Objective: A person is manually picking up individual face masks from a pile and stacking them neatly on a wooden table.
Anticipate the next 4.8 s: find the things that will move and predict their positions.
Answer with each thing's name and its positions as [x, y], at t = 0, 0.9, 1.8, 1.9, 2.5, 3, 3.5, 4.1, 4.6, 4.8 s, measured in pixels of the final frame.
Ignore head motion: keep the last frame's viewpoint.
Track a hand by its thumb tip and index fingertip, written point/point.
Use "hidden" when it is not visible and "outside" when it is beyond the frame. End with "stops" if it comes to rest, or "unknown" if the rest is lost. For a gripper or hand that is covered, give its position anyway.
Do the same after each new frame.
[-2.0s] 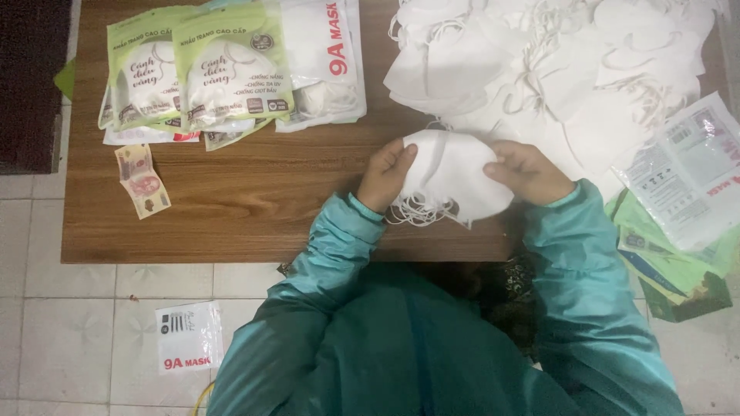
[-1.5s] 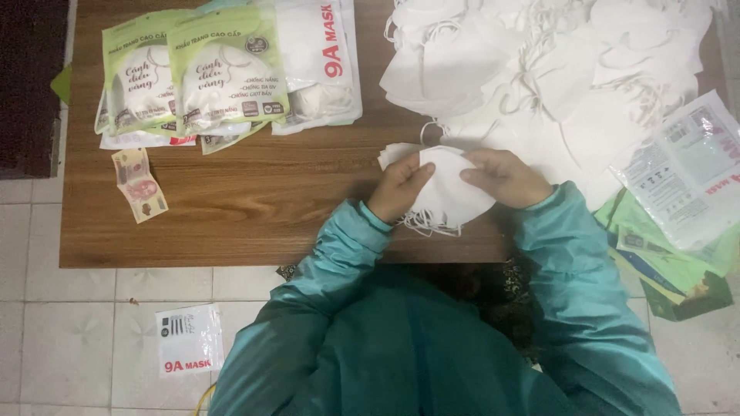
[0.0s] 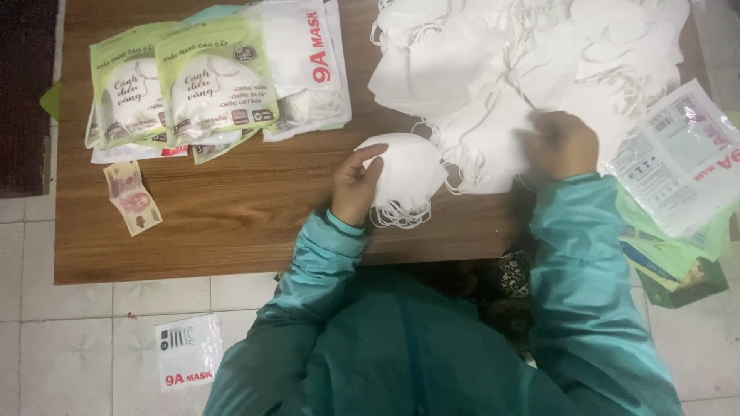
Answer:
stack of white face masks: [408, 173] [407, 170] [419, 177] [419, 177] [418, 178] [419, 180] [419, 179] [427, 187] [415, 182] [411, 179]
white folded face mask: [499, 141] [493, 155] hidden hidden hidden hidden hidden hidden hidden hidden
left hand: [379, 159]/[384, 147] [385, 152]/[391, 143] [391, 158]/[398, 148] [391, 160]/[399, 151] [393, 162]/[400, 151] [394, 162]/[402, 153] [394, 162]/[400, 152] [409, 164]/[411, 157] [388, 157]/[392, 155] [379, 155]/[386, 152]
right hand: [523, 132]/[533, 121] [512, 140]/[513, 122] [520, 145]/[541, 121] [521, 144]/[541, 121] [525, 140]/[539, 128] [522, 141]/[539, 127] [529, 135]/[532, 128] [431, 162]/[435, 151] [511, 139]/[527, 120] [532, 119]/[536, 111]

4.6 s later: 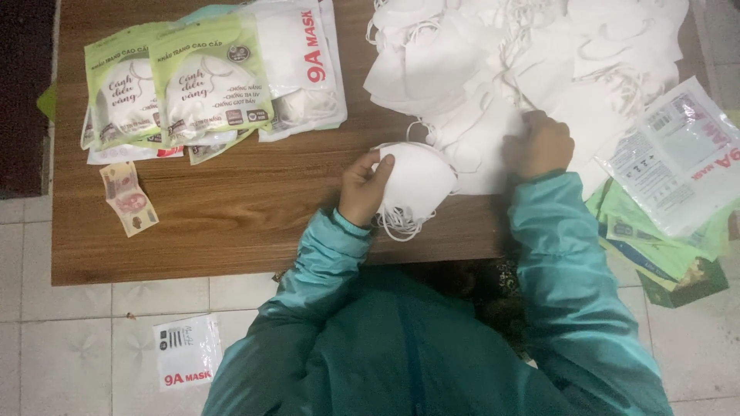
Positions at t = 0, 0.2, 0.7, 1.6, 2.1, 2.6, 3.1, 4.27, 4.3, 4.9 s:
stack of white face masks: [414, 183] [410, 179] [425, 185] [404, 186] [413, 187] [425, 192] [417, 181] [422, 187] [421, 187] [384, 160]
white folded face mask: hidden [506, 129] [440, 176] hidden hidden hidden hidden hidden hidden hidden
white folded face mask: hidden hidden hidden hidden [479, 152] [457, 192] hidden hidden hidden hidden
left hand: [387, 157]/[391, 155] [378, 155]/[385, 152] [406, 155]/[414, 154] [373, 158]/[380, 159] [388, 160]/[388, 159] [417, 160]/[424, 159] [390, 154]/[395, 150] [402, 158]/[409, 152] [404, 159]/[412, 153] [340, 140]/[344, 129]
right hand: [510, 139]/[527, 120] [532, 119]/[536, 111] [437, 153]/[440, 144] [478, 149]/[482, 128] [501, 131]/[505, 119] [456, 169]/[455, 159] [460, 147]/[463, 139] [434, 159]/[429, 160] [433, 159]/[428, 159] [421, 161]/[432, 142]

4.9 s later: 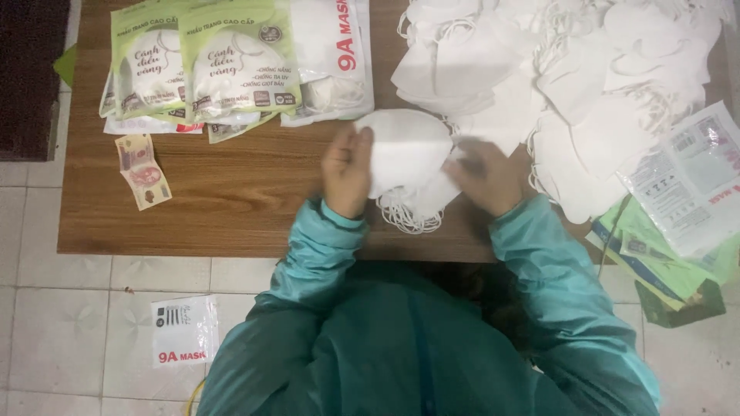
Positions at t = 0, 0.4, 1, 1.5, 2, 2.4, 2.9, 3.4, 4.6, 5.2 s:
stack of white face masks: [407, 156] [397, 151] [438, 181] [439, 184] [436, 181] [436, 182] [427, 169] [442, 175] [423, 164] [436, 175]
white folded face mask: hidden hidden hidden hidden hidden [518, 136] [504, 151] [448, 172] hidden hidden
left hand: [367, 132]/[372, 121] [346, 131]/[351, 119] [412, 157]/[418, 150] [414, 159]/[420, 151] [411, 157]/[415, 150] [411, 158]/[417, 154] [405, 146]/[410, 142] [424, 148]/[428, 141] [413, 147]/[416, 138] [418, 151]/[422, 151]
right hand: [444, 161]/[456, 142] [409, 195]/[437, 153] [564, 147]/[573, 131] [558, 145]/[572, 121] [569, 140]/[572, 137] [550, 143]/[567, 129] [528, 137]/[535, 129] [453, 155]/[460, 150] [480, 162]/[492, 143] [544, 148]/[561, 139]

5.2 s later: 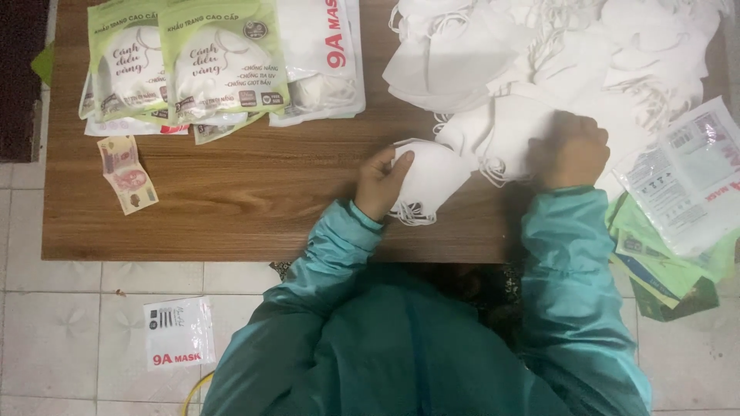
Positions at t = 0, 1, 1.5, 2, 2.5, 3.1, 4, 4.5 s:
stack of white face masks: [430, 177] [417, 173] [429, 177] [433, 179] [439, 190] [437, 183] [426, 180] [440, 183]
white folded face mask: [517, 136] [482, 152] hidden hidden hidden hidden hidden hidden
white folded face mask: hidden hidden hidden [521, 133] [448, 187] hidden hidden hidden
white folded face mask: hidden hidden hidden hidden hidden [522, 126] [477, 166] [449, 178]
left hand: [411, 152]/[415, 152] [404, 149]/[410, 147] [407, 152]/[410, 149] [409, 162]/[407, 135] [417, 164]/[423, 161] [414, 158]/[416, 152] [413, 150]/[420, 146] [421, 157]/[428, 155]
right hand: [540, 147]/[557, 137] [507, 141]/[514, 129] [513, 134]/[521, 122] [553, 126]/[558, 122] [451, 165]/[460, 156] [550, 138]/[563, 119] [511, 134]/[506, 137] [465, 154]/[470, 149]

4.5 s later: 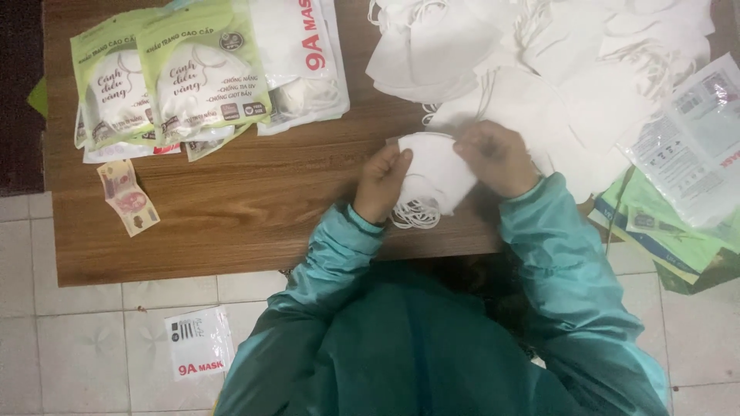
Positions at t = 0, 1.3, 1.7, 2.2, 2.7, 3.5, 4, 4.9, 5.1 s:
white folded face mask: hidden hidden hidden [514, 113] [495, 131] hidden hidden hidden hidden
left hand: [408, 151]/[416, 148] [404, 143]/[411, 138] [410, 149]/[416, 141] [406, 149]/[411, 139] [402, 154]/[413, 136] [410, 159]/[421, 144] [414, 166]/[422, 156] [407, 157]/[410, 151] [403, 160]/[402, 153]
right hand: [454, 143]/[458, 137] [502, 132]/[513, 116] [470, 135]/[479, 129] [542, 126]/[558, 107] [515, 119]/[524, 106] [544, 120]/[561, 103] [530, 121]/[548, 105] [450, 158]/[457, 141] [519, 113]/[531, 102]

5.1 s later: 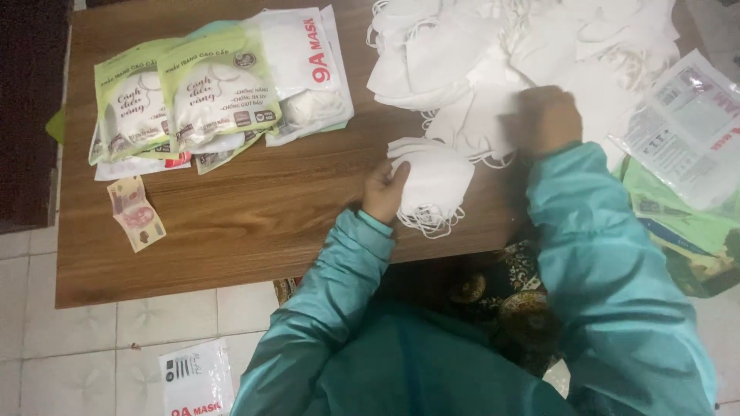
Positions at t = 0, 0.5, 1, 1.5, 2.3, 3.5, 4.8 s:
stack of white face masks: [432, 181] [433, 186] [443, 181] [440, 170] [441, 177] [448, 189] [532, 114]
white folded face mask: hidden [500, 116] [521, 116] [511, 136] hidden hidden hidden
white folded face mask: hidden hidden hidden hidden hidden [456, 194] [411, 157]
left hand: [405, 164]/[403, 160] [406, 168]/[407, 162] [412, 167]/[413, 153] [416, 132]/[423, 135] [412, 146]/[431, 148] [433, 169]/[447, 173] [377, 142]/[379, 130]
right hand: [510, 114]/[520, 105] [525, 122]/[529, 106] [563, 105]/[562, 102] [540, 115]/[540, 108] [507, 130]/[505, 123] [465, 169]/[465, 162] [550, 115]/[591, 66]

